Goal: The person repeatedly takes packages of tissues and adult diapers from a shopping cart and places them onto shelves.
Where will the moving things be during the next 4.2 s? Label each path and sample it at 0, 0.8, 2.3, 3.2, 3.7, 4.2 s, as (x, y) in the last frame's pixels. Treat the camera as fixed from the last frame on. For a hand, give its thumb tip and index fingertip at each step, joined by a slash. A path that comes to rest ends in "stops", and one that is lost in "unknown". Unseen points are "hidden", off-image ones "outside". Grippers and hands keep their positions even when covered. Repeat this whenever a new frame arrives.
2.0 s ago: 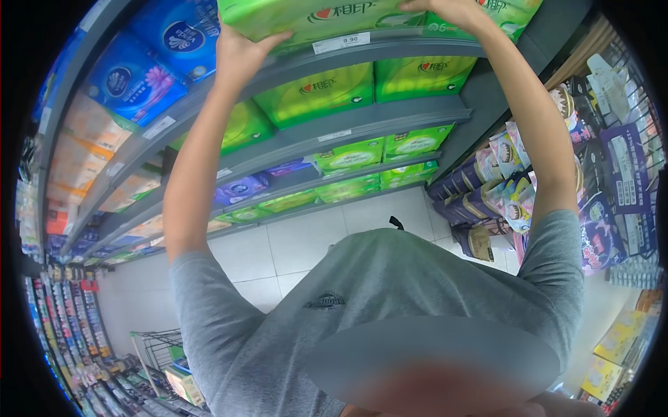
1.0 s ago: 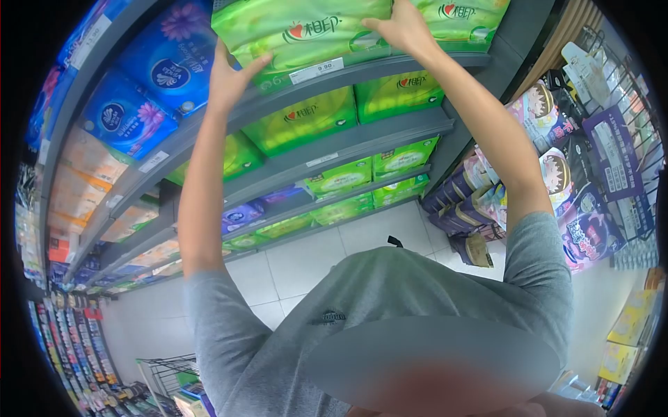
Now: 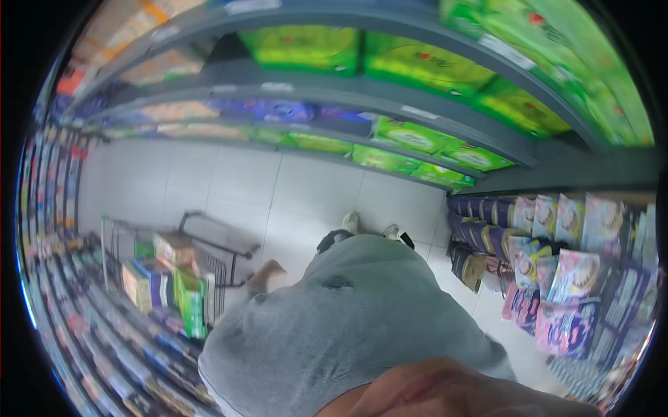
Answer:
large bright green tissue pack: (190, 302) (190, 302) (190, 302) (185, 301) (175, 304) (175, 306)
left hand: (283, 268)/(281, 268) (325, 224)/(324, 220) (194, 336)/(198, 336) (186, 324)/(196, 327) (171, 328)/(180, 325) (171, 326)/(181, 322)
right hand: (418, 280)/(419, 284) (368, 216)/(365, 214) (213, 298)/(217, 289) (180, 294)/(192, 291) (166, 292)/(179, 286) (171, 307)/(181, 299)

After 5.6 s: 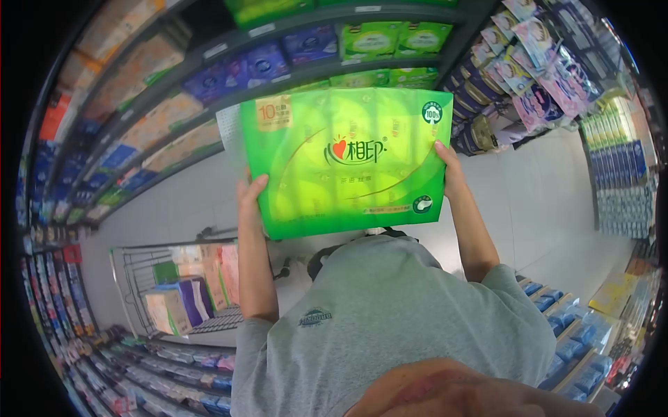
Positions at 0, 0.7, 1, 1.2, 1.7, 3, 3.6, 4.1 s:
large bright green tissue pack: (350, 160) (384, 96) (346, 56) (340, 32) outside outside stops
left hand: (265, 177)/(264, 160) (303, 97)/(301, 88) (275, 60)/(279, 63) (274, 35)/(275, 35) outside outside outside (332, 108)/(331, 117)
right hand: (435, 143)/(424, 135) (454, 91)/(442, 87) (413, 44)/(404, 47) (400, 25)/(402, 22) outside outside outside (431, 111)/(431, 118)

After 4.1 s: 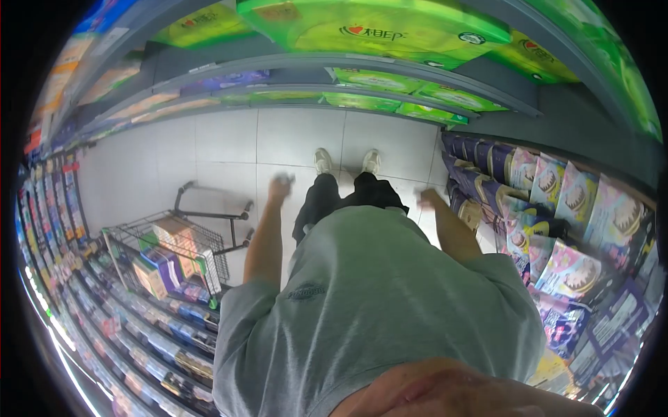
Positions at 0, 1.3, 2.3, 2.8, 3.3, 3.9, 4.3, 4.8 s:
cream and green tissue pack: (149, 277) (149, 277) (149, 277) (149, 277) (149, 277) (153, 269) (159, 282) (167, 278)
left hand: (293, 176)/(290, 183) (309, 335)/(313, 335) (263, 331)/(266, 330) (215, 322)/(217, 320) (156, 304)/(159, 302) (153, 293)/(157, 291) (156, 309)/(158, 305) (159, 313)/(160, 302)
right hand: (419, 190)/(416, 194) (330, 226)/(335, 225) (218, 240)/(221, 235) (158, 255)/(163, 252) (142, 277)/(147, 270) (145, 284)/(149, 276) (152, 296)/(156, 289) (170, 309)/(172, 301)

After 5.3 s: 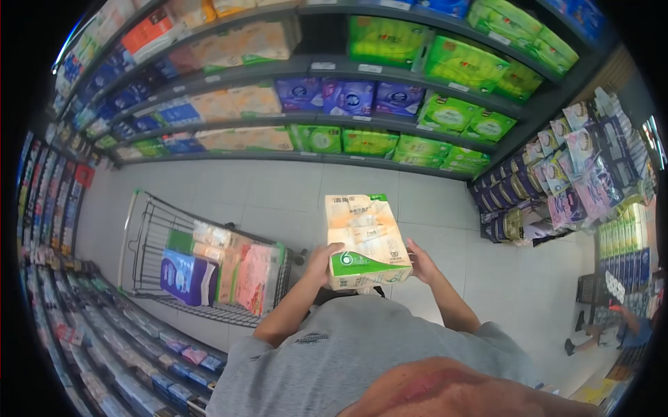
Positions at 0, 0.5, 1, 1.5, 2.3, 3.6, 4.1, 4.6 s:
cream and green tissue pack: (365, 240) (389, 142) outside outside outside outside stops
left hand: (342, 246)/(345, 243) (361, 163)/(346, 127) (308, 2)/outside outside outside (297, 2)/outside (285, 229)/(281, 231) (294, 157)/(291, 160)
right hand: (409, 241)/(398, 251) (414, 151)/(413, 145) outside outside outside outside (414, 204)/(415, 209) (345, 125)/(346, 128)

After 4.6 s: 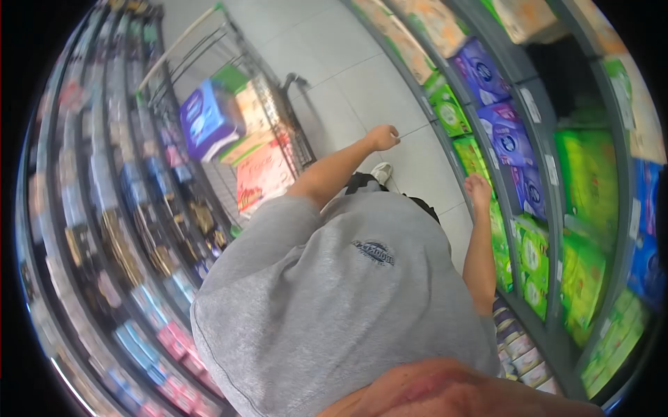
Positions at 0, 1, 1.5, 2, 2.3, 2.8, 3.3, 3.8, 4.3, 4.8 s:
wire shopping cart with green trim: (232, 125) (232, 125) (232, 125) (234, 137) (230, 129) (210, 90) (203, 53) (200, 28) (207, 6) outside
left hand: (398, 142)/(395, 136) (273, 251)/(268, 247) (251, 239)/(243, 227) (249, 229)/(246, 222) (245, 221)/(245, 214) (225, 180)/(225, 176) (212, 133)/(210, 129) (199, 91)/(192, 81) (196, 52)/(193, 47) (193, 30)/(191, 25)
right hand: (470, 176)/(468, 176) (389, 245)/(391, 245) (298, 214)/(287, 195) (290, 205)/(294, 195) (288, 194)/(292, 182) (266, 150)/(273, 138) (245, 100)/(252, 88) (232, 58)/(240, 48) (230, 22)/(237, 16) (224, 0)/outside

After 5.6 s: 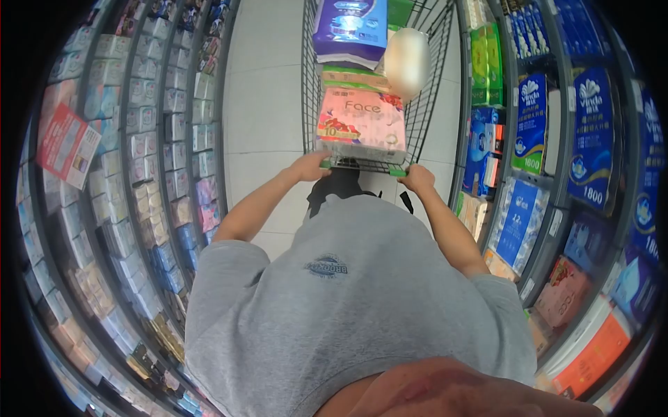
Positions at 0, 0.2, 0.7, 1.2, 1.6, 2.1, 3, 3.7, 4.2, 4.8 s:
purple and blue adult diaper pack: (351, 28) (351, 28) (352, 20) (358, 24) (386, 4) (507, 114) (548, 283) (564, 259) (569, 249) (579, 241)
left hand: (328, 173)/(330, 152) (326, 75)/(321, 65) (334, 10)/(323, 13) (336, 20)/(327, 28) (349, 8)/(340, 3) (457, 108)/(472, 67) (527, 253)/(541, 246) (569, 230)/(583, 226) (573, 216)/(578, 215) (580, 226)/(585, 221)
right hand: (399, 180)/(408, 175) (405, 111)/(413, 117) (373, 21)/(390, 31) (377, 27)/(377, 34) (405, 31)/(414, 29) (500, 163)/(522, 150) (519, 311)/(535, 312) (545, 276)/(555, 279) (551, 267)/(559, 271) (564, 264)/(564, 267)

